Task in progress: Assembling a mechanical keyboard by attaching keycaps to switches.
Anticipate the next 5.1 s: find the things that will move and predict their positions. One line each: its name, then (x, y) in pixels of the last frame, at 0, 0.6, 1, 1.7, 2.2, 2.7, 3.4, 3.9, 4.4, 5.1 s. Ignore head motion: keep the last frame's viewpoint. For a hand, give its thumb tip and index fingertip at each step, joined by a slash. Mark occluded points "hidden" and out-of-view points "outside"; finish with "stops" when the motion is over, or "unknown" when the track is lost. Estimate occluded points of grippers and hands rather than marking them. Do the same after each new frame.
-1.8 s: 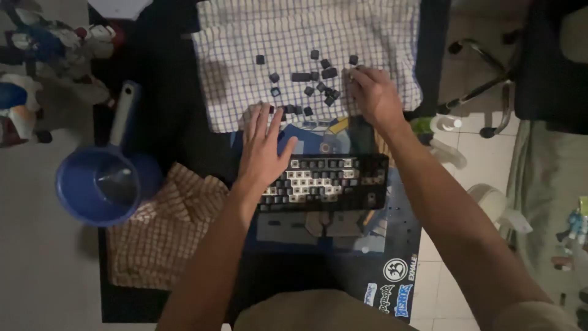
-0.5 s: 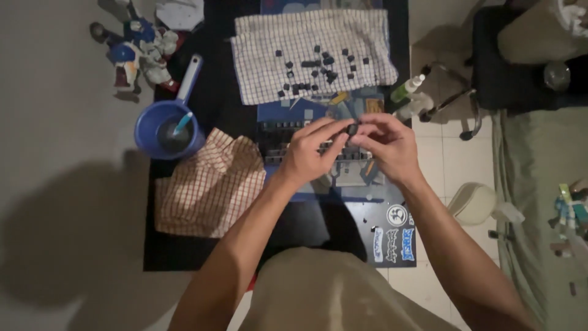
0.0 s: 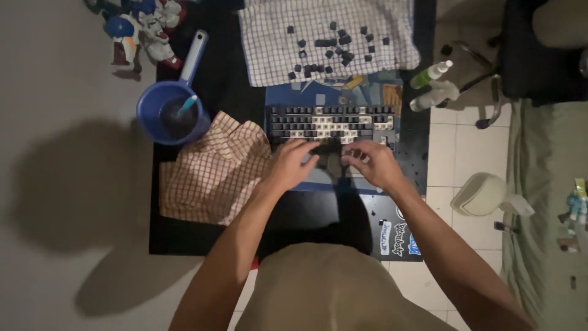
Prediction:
small black keycap: (346, 154) (319, 124) (317, 121) (319, 122) (320, 119) hidden hidden hidden hidden hidden
small black keycap: (329, 70) (329, 70) (329, 70) (329, 70) (329, 70) (335, 76) (333, 109) (325, 126) (322, 127) (323, 121)
left hand: (317, 157)/(318, 142) (297, 141)/(294, 121) (296, 140)/(292, 119) (292, 136)/(280, 106) (291, 131)/(286, 108) (284, 110)/(278, 90) (284, 126)/(279, 108) (284, 135)/(280, 116) stops
right hand: (345, 160)/(346, 149) (321, 130)/(319, 120) (317, 127)/(317, 118) (318, 129)/(319, 120) (323, 124)/(321, 118) (331, 78)/(331, 69) (331, 113)/(333, 103) (325, 131)/(324, 119) (319, 134)/(320, 123) (325, 122)/(325, 116)

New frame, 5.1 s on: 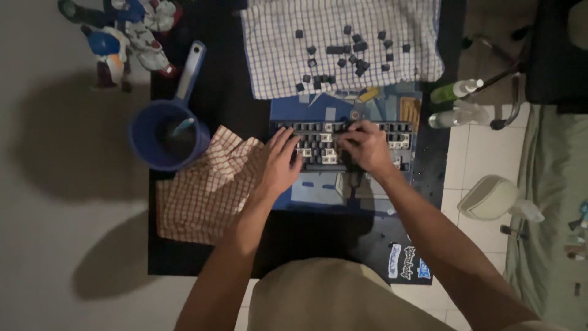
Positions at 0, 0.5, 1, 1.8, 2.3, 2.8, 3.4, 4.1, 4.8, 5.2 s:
small black keycap: (332, 80) (332, 80) (323, 66) (376, 182) (419, 259) (422, 180) (409, 147) (400, 146) (374, 153) (371, 157)
left hand: (300, 155)/(297, 137) (291, 127)/(286, 107) (290, 125)/(283, 105) (357, 156)/(356, 140) (381, 194)/(383, 179) (324, 177)/(320, 160) (329, 164)/(324, 146) (347, 158)/(345, 143) (332, 165)/(330, 147) (331, 166)/(330, 148)
right hand: (342, 142)/(343, 136) (346, 99)/(343, 88) (332, 84)/(333, 74) (368, 155)/(371, 136) (396, 206)/(399, 192) (407, 165)/(412, 156) (397, 151)/(399, 143) (386, 152)/(387, 143) (367, 156)/(368, 148) (365, 158)/(365, 151)

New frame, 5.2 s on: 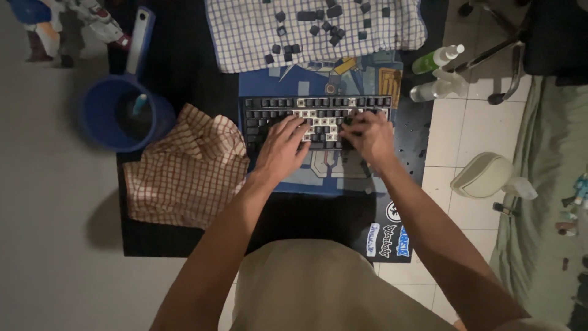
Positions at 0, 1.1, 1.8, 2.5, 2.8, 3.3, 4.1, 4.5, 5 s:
small black keycap: (295, 49) (295, 49) (295, 49) (305, 43) (313, 45) (334, 102) (340, 119) (309, 110) (308, 110)
left hand: (308, 143)/(306, 123) (297, 150)/(295, 131) (293, 126)/(287, 108) (255, 72)/(245, 53) (255, 72)/(246, 55) (318, 126)/(316, 96) (243, 137)/(238, 136) (273, 134)/(267, 107) (272, 135)/(266, 113)
right hand: (345, 134)/(345, 126) (346, 138)/(346, 134) (345, 108)/(344, 99) (297, 43)/(295, 26) (302, 45)/(301, 29) (333, 120)/(336, 100) (333, 133)/(337, 119) (299, 114)/(299, 105) (299, 112)/(302, 105)

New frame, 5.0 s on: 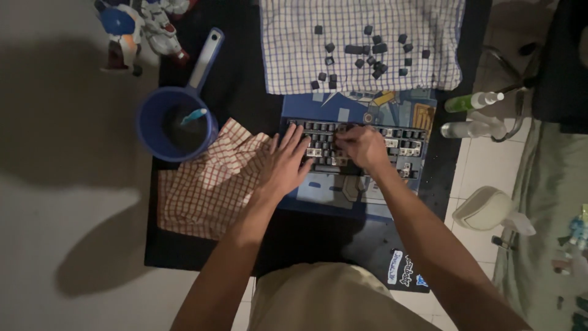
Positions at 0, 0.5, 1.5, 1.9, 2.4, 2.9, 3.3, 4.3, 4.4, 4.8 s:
small black keycap: (333, 85) (333, 85) (333, 85) (321, 89) (311, 87) (369, 127) (386, 156) (373, 152) (365, 152) (362, 153)
left hand: (310, 161)/(307, 140) (310, 149)/(307, 130) (300, 94)/(290, 70) (299, 95)/(289, 71) (297, 98)/(292, 72) (300, 122)/(296, 105) (303, 154)/(301, 139) (325, 167)/(325, 151) stops
right hand: (338, 142)/(341, 136) (340, 146)/(339, 140) (330, 81)/(332, 67) (315, 90)/(321, 74) (313, 89)/(307, 74) (374, 124)/(375, 118) (391, 168)/(393, 155) (380, 157)/(384, 151) (375, 157)/(376, 151) (369, 155)/(369, 151)

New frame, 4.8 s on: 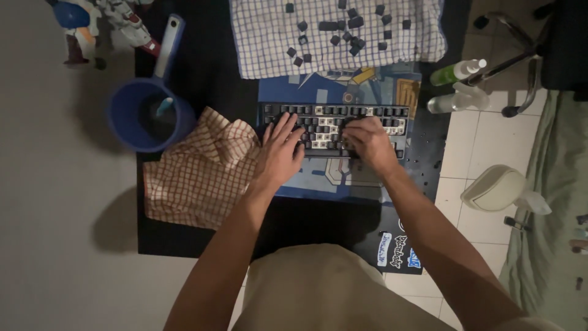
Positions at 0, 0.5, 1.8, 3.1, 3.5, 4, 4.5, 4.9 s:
small black keycap: hidden hidden hidden (382, 128) (365, 202) (348, 183) (344, 145) (339, 133)
left hand: (302, 146)/(302, 131) (300, 144)/(300, 128) (295, 96)/(279, 72) (367, 143)/(367, 113) (353, 206)/(355, 190) (263, 184)/(254, 183) (263, 159)/(256, 154) (279, 150)/(272, 130)
right hand: (347, 136)/(346, 131) (351, 141)/(346, 130) (375, 75)/(373, 63) (390, 135)/(397, 120) (367, 215)/(370, 194) (350, 191)/(354, 176) (345, 151)/(352, 139) (339, 140)/(343, 127)

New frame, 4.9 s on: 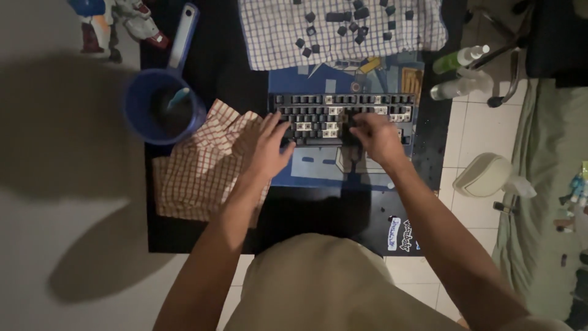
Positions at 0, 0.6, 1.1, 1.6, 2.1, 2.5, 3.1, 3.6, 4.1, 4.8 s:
small black keycap: (353, 123) (346, 121) (346, 122) (341, 121) (331, 127) (311, 127) (306, 130) (304, 130) (304, 135) hidden
left hand: (293, 142)/(287, 122) (296, 142)/(292, 123) (296, 143)/(291, 124) (292, 145)/(287, 125) (290, 144)/(284, 125) (290, 146)/(284, 127) (286, 147)/(281, 129) (286, 147)/(281, 130) (286, 147)/(281, 130) (283, 113)/(277, 96)
right hand: (353, 130)/(357, 117) (349, 126)/(346, 122) (347, 128)/(349, 118) (343, 129)/(341, 116) (332, 134)/(335, 124) (313, 134)/(314, 124) (307, 136)/(310, 127) (305, 134)/(307, 132) (308, 141)/(306, 135) (344, 92)/(343, 77)

